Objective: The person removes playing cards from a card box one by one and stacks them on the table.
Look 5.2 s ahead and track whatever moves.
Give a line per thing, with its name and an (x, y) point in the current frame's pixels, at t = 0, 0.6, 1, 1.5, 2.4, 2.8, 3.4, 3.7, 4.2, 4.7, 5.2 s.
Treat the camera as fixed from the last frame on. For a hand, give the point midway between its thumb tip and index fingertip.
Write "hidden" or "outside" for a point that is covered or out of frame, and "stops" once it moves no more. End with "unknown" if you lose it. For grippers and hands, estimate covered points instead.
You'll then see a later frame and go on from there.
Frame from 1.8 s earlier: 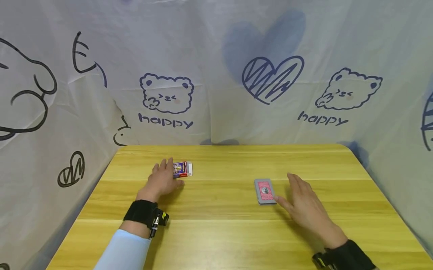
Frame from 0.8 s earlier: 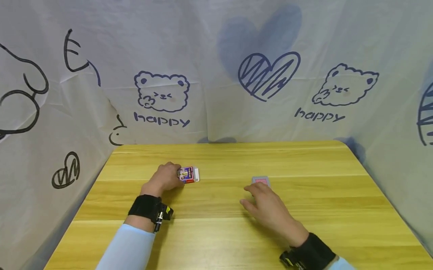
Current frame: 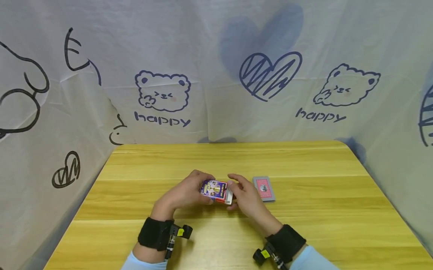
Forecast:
purple and red card box: (214, 190) (223, 176) (220, 178) (217, 178) (225, 185) (221, 173) (212, 175) (212, 175) (215, 175) stops
left hand: (213, 187) (211, 165) (210, 166) (210, 167) (220, 175) (212, 163) (208, 165) (207, 165) (212, 166) (214, 167) (217, 170)
right hand: (227, 175) (235, 176) (231, 177) (228, 181) (239, 175) (234, 177) (231, 184) (224, 185) (228, 184) stops

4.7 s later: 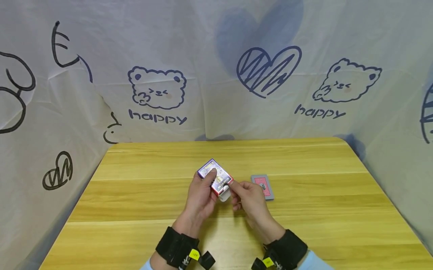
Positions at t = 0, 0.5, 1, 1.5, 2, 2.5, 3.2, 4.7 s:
purple and red card box: (215, 175) (215, 175) (215, 174) (210, 171) (212, 172) (206, 170) (202, 170) (209, 174)
red-backed playing card: hidden hidden (221, 191) (219, 191) (219, 194) (218, 198) (264, 181) (264, 185)
left hand: (211, 166) (214, 169) (214, 169) (209, 167) (211, 168) (205, 167) (200, 166) (206, 170)
right hand: (228, 185) (227, 185) (226, 185) (223, 191) (224, 188) (224, 197) (267, 182) (268, 186)

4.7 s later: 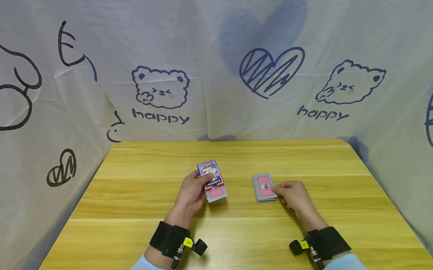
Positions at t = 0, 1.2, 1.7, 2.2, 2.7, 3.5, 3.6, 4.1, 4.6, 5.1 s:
right hand: (269, 187) (269, 188) (269, 189) (270, 188) (258, 183) (228, 198) stops

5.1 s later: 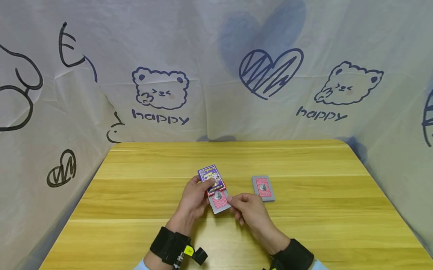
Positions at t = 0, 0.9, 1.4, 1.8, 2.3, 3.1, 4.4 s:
purple and red card box: (211, 179) (206, 177) stops
red-backed playing card: (219, 200) (218, 204) (236, 191) (261, 178) (269, 181) (264, 185) (264, 187)
left hand: (210, 174) (205, 172) stops
right hand: (226, 197) (226, 203) (243, 193) (265, 181) (272, 185) (268, 188) (268, 191)

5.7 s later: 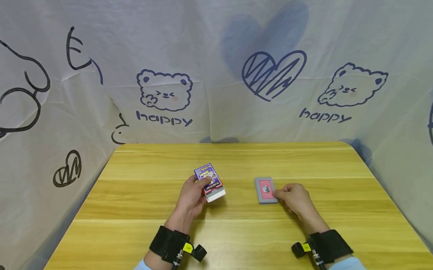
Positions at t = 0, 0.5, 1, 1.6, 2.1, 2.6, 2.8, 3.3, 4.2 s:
purple and red card box: (208, 178) (215, 180) (220, 181) (224, 181) (226, 181) (224, 180) stops
left hand: (206, 173) (211, 174) (216, 177) (221, 177) (223, 177) (221, 177) stops
right hand: (272, 192) (252, 189) (237, 191) (238, 189) (238, 190) (236, 192) (237, 192) (236, 193) (237, 196)

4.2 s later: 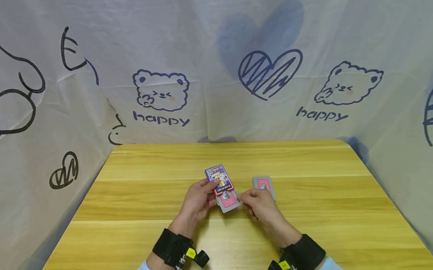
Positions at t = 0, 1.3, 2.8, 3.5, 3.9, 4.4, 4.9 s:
purple and red card box: (219, 179) (206, 174) (212, 177) (214, 178) stops
red-backed playing card: (228, 200) (235, 196) (265, 186) (264, 187) (264, 188) (264, 189) (262, 183)
left hand: (216, 176) (204, 171) (209, 174) (210, 175) stops
right hand: (235, 196) (243, 197) (270, 190) (270, 191) (270, 192) (270, 191) (256, 188)

